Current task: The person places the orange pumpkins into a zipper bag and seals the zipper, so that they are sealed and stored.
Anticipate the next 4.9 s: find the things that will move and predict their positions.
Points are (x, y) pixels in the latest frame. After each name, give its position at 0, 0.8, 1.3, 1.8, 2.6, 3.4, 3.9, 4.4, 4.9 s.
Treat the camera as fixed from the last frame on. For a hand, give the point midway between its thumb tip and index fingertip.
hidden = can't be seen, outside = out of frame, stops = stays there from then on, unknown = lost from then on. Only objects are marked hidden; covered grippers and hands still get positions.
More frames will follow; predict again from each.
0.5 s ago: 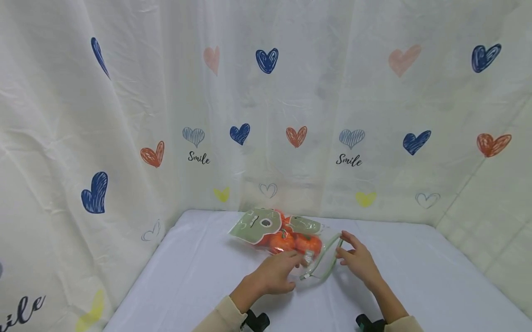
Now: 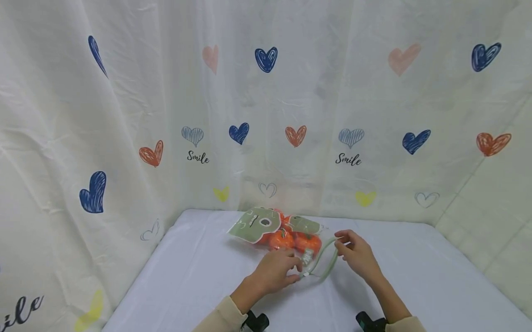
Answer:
left hand: (307, 277) (307, 263) (307, 259) (309, 256) (308, 256) (305, 252) (302, 248) (295, 241) (291, 238)
right hand: (342, 240) (314, 265) (316, 259) (318, 257) (318, 258) (322, 258) (324, 257) (329, 256) (333, 255)

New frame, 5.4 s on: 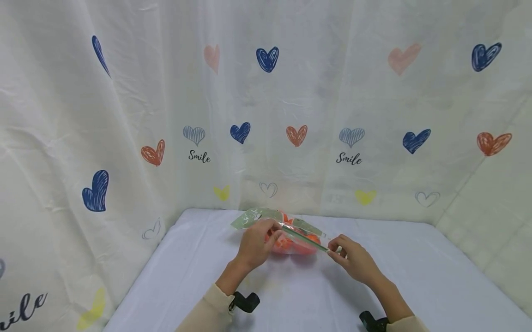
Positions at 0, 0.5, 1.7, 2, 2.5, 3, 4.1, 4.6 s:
left hand: (289, 233) (285, 230) (281, 227) (280, 226) (278, 225) (277, 224) (279, 227) (294, 240)
right hand: (336, 253) (340, 253) (345, 253) (347, 253) (349, 253) (352, 251) (351, 252) (340, 254)

